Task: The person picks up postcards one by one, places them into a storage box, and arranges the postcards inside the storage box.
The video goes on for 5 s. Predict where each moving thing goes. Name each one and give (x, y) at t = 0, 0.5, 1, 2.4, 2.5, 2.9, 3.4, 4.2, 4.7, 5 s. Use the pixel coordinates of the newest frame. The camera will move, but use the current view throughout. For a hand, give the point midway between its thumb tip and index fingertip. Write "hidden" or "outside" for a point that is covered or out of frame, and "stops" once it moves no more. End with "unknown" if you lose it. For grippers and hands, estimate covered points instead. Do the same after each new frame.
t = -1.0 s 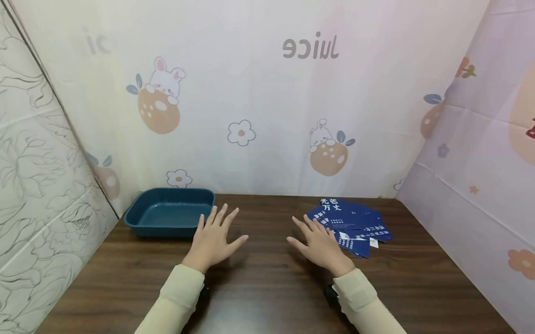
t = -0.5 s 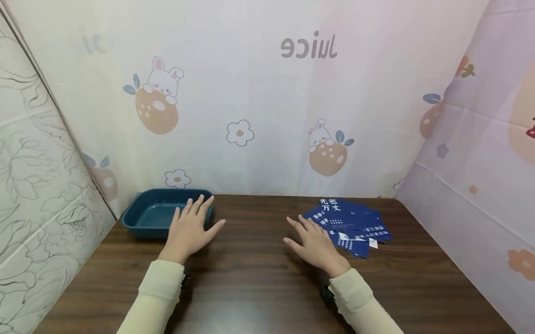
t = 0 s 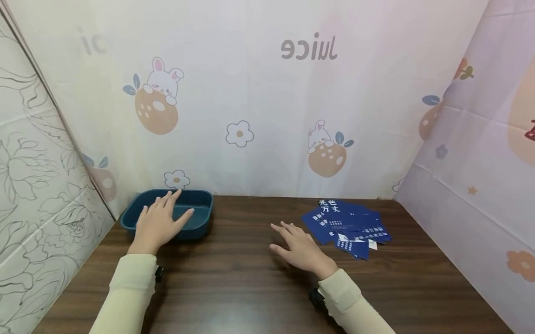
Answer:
teal plastic storage box: (170, 214) (170, 214) (168, 214) (174, 217) (176, 218) (184, 222) (193, 226) (207, 232) (222, 233) (232, 235)
left hand: (192, 202) (156, 198) (132, 206) (135, 211) (137, 212) (148, 216) (159, 219) (173, 221) (189, 225) (199, 226)
right hand: (279, 237) (271, 236) (262, 235) (269, 232) (271, 231) (284, 228) (301, 218) (328, 210) (341, 208) (346, 208)

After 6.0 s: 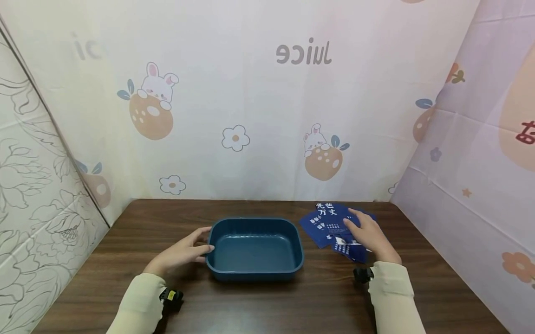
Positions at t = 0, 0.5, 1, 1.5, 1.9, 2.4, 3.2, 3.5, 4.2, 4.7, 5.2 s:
right hand: (356, 216) (356, 218) (358, 221) (349, 218) (348, 215) (347, 219) (351, 213) (353, 212) (355, 203) (356, 198) (345, 198)

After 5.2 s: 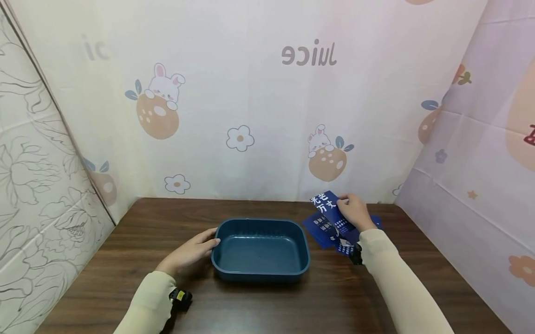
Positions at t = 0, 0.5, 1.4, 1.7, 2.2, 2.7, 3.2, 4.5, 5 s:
blue postcard with four large Chinese characters: (332, 213) (316, 209) (285, 217) (277, 219) (266, 232) (262, 245) (258, 252) (257, 258) (257, 258)
right hand: (348, 199) (329, 194) (294, 197) (284, 201) (269, 213) (264, 228) (264, 235) (270, 226) (288, 217)

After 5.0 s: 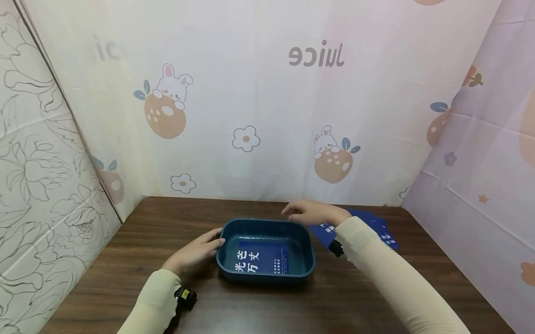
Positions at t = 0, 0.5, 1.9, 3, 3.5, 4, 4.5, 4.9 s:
blue postcard with small moon and Chinese text: (378, 233) hidden (372, 235) (371, 234) (371, 234) (369, 233) (367, 230) (362, 227)
right hand: (293, 218) (320, 216) (372, 231) (367, 234) (367, 234) (373, 223) (376, 215) (370, 212)

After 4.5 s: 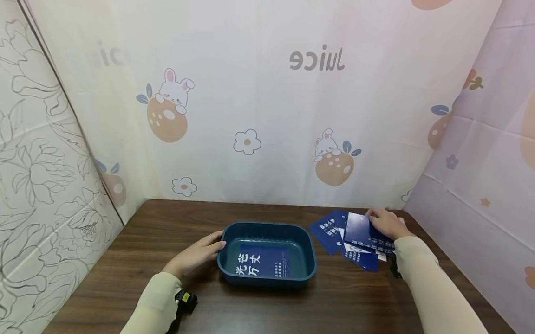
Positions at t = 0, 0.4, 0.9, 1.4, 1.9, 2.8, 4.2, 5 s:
blue postcard with small moon and Chinese text: (369, 233) (363, 230) (352, 223) (334, 219) (314, 219) (282, 228) (265, 254) (264, 259)
right hand: (378, 218) (372, 215) (360, 207) (341, 201) (320, 202) (286, 209) (271, 236) (270, 240)

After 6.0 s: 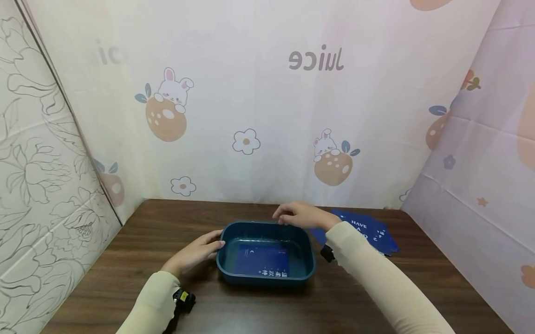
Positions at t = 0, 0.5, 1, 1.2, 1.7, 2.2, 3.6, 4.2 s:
right hand: (284, 221) (313, 216) (346, 214) (352, 214) (366, 219) (373, 231) stops

